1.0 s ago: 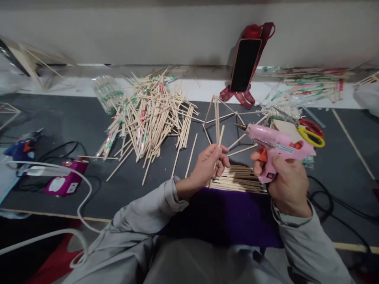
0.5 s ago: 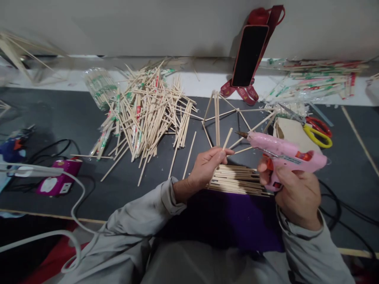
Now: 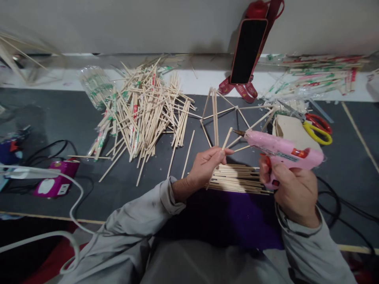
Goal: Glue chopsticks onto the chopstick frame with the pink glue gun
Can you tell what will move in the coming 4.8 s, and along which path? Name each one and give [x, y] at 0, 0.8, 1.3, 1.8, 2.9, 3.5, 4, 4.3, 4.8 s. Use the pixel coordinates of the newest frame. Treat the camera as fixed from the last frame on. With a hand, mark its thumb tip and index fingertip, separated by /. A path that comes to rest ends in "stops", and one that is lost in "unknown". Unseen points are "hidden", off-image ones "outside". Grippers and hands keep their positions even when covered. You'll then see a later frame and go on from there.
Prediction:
pink glue gun: [281, 151] [279, 150] [279, 150] [279, 150] [275, 149] outside [363, 132] [361, 129] [335, 129]
left hand: [225, 151]/[230, 160] [226, 151]/[233, 155] [227, 151]/[232, 157] [225, 151]/[232, 155] [222, 151]/[230, 157] [226, 151]/[230, 154] [231, 155]/[233, 157] stops
right hand: [271, 164]/[265, 164] [271, 165]/[267, 175] [271, 165]/[266, 176] [271, 165]/[266, 177] [269, 163]/[263, 169] outside [368, 138]/[341, 138] [340, 153]/[341, 142] [329, 148]/[324, 139]

